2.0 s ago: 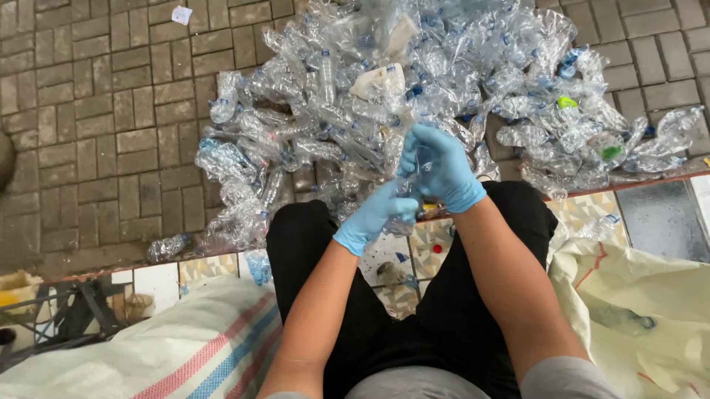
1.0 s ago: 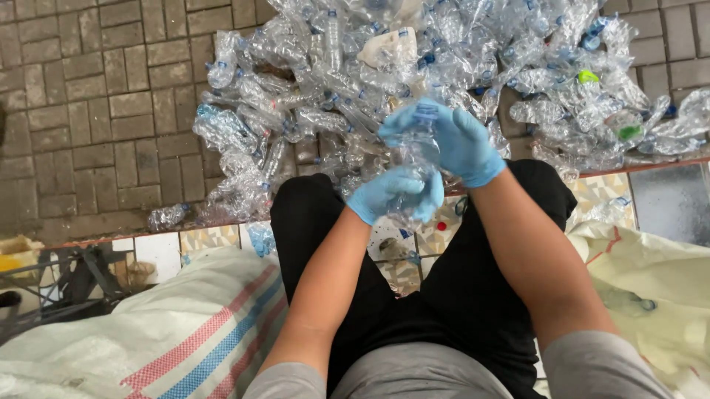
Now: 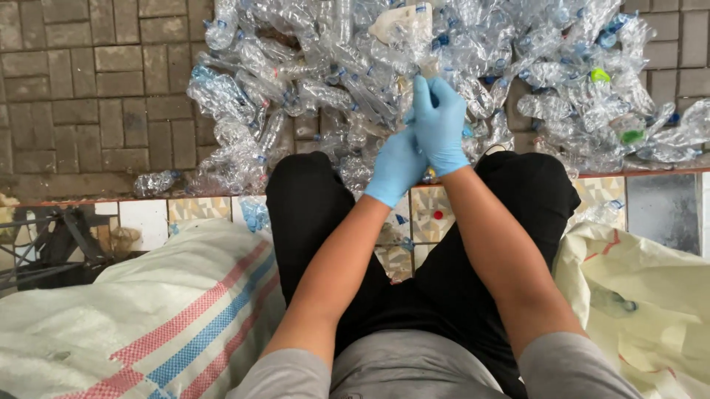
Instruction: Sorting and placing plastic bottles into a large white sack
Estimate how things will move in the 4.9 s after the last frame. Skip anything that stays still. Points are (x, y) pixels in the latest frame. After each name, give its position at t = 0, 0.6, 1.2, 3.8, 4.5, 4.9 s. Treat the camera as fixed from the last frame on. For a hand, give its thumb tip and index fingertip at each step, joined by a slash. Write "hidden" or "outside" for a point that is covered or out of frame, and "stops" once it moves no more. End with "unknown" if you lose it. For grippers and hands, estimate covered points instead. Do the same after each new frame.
clear plastic bottle: (423, 127) (439, 181) (422, 122) hidden hidden hidden
clear plastic bottle: hidden hidden hidden hidden (449, 143) (443, 100)
left hand: (429, 148)/(424, 141) (429, 187)/(447, 195) (413, 126)/(419, 114) (391, 126)/(379, 105) (411, 144)/(396, 129) (448, 123)/(425, 107)
right hand: (417, 82)/(419, 106) (489, 102)/(443, 144) (429, 75)/(420, 101) unknown

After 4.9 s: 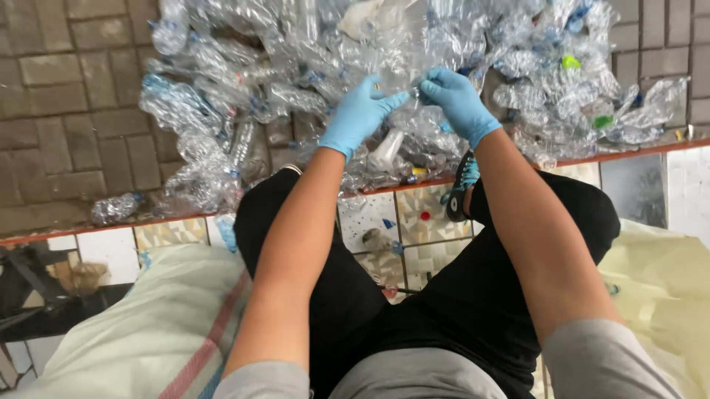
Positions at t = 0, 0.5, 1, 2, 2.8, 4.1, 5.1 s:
clear plastic bottle: (399, 72) (434, 140) (385, 80) (375, 116) (403, 134) (378, 140) (385, 131)
left hand: (405, 98)/(380, 81) (418, 168)/(421, 166) (403, 132)/(377, 110) (394, 154)/(379, 133) (398, 157)/(407, 188) (406, 160)/(380, 145) (406, 164)/(385, 162)
right hand: (420, 83)/(423, 78) (468, 114)/(404, 44) (352, 79)/(375, 49) (360, 69)/(366, 75) (417, 53)/(384, 46) (359, 107)/(357, 100) (364, 72)/(372, 103)

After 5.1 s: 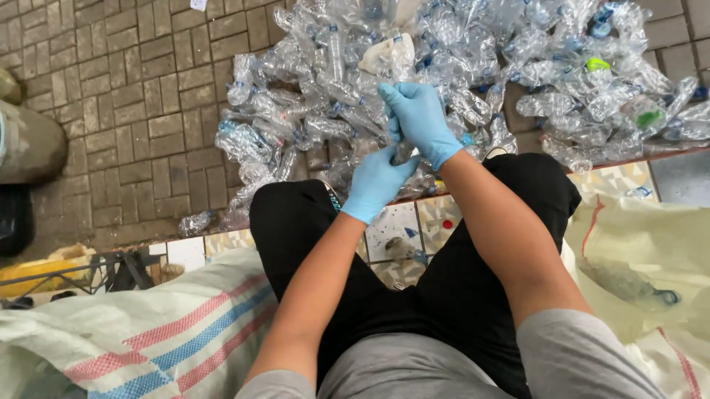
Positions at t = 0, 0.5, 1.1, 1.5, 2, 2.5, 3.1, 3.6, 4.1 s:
clear plastic bottle: (402, 135) (408, 139) (631, 175) outside hidden hidden hidden hidden hidden
pale yellow woven sack: (643, 277) (643, 277) (643, 277) (643, 277) (643, 277) (643, 277) (594, 278) (660, 347) (669, 314)
left hand: (420, 161)/(405, 164) (426, 162)/(417, 160) (592, 200)/(600, 143) (654, 239)/(702, 177) (650, 216)/(691, 159) (438, 148)/(440, 118) (565, 208)/(593, 172) (567, 228)/(590, 236) (599, 205)/(680, 185)
right hand: (381, 87)/(390, 113) (389, 95)/(397, 118) (700, 207)/outside outside outside unknown

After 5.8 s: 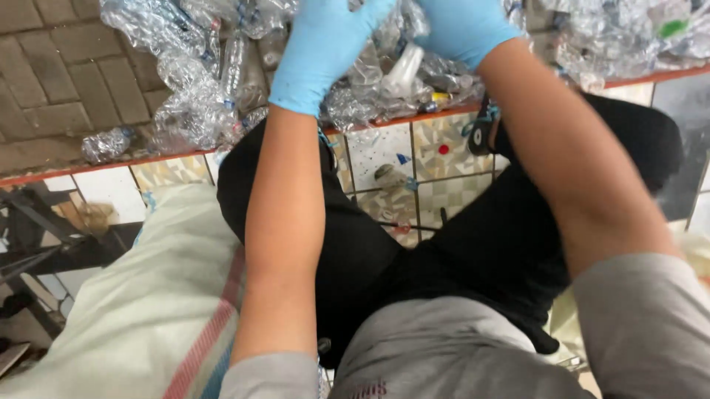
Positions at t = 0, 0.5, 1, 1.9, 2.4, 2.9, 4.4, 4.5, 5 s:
clear plastic bottle: hidden hidden outside (482, 45) outside outside (490, 77) (489, 75) (449, 17)
left hand: outside outside outside (445, 65)/(475, 52) (446, 66)/(413, 6) (453, 65)/(445, 15) (484, 128)/(492, 135) (484, 117)/(491, 133) (466, 55)/(463, 46)

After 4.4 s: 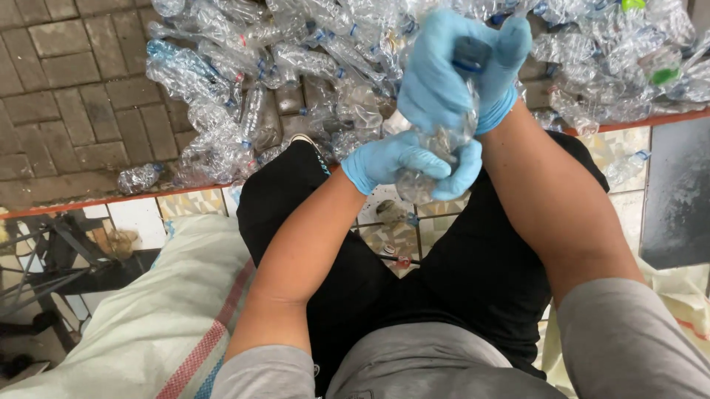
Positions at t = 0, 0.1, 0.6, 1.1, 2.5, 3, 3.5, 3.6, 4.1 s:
clear plastic bottle: (444, 133) (444, 131) (430, 73) (413, 62) (431, 79) (512, 74) outside outside (683, 242)
left hand: (443, 173)/(453, 178) (444, 164)/(453, 177) (445, 105)/(444, 97) (433, 90)/(417, 82) (371, 46)/(442, 54) (392, 26)/(456, 50) (392, 42)/(395, 51) (379, 53)/(382, 62) (367, 46)/(368, 51)
right hand: (521, 23)/(438, 56) (494, 12)/(453, 75) (413, 1)/(411, 35) outside/(406, 31) outside/(453, 34) outside/(545, 36) outside outside (670, 251)/outside

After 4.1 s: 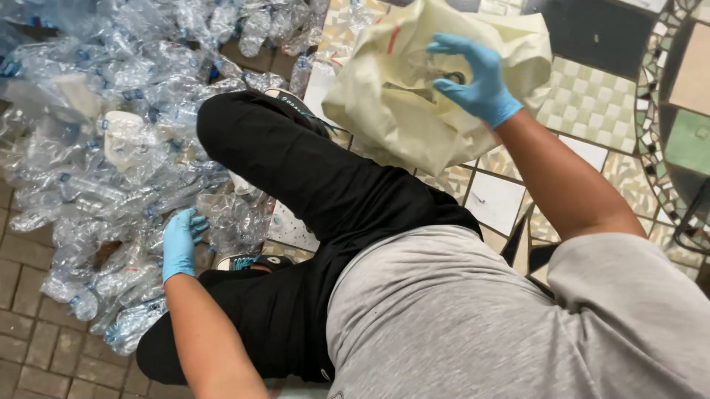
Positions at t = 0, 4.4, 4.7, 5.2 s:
clear plastic bottle: hidden (176, 199) (141, 172) (113, 187)
clear plastic bottle: hidden (175, 217) (132, 195) (143, 208)
right hand: (431, 84)/(437, 41) (203, 205)/(174, 175) (158, 177)/(128, 156) (147, 211)/(133, 199)

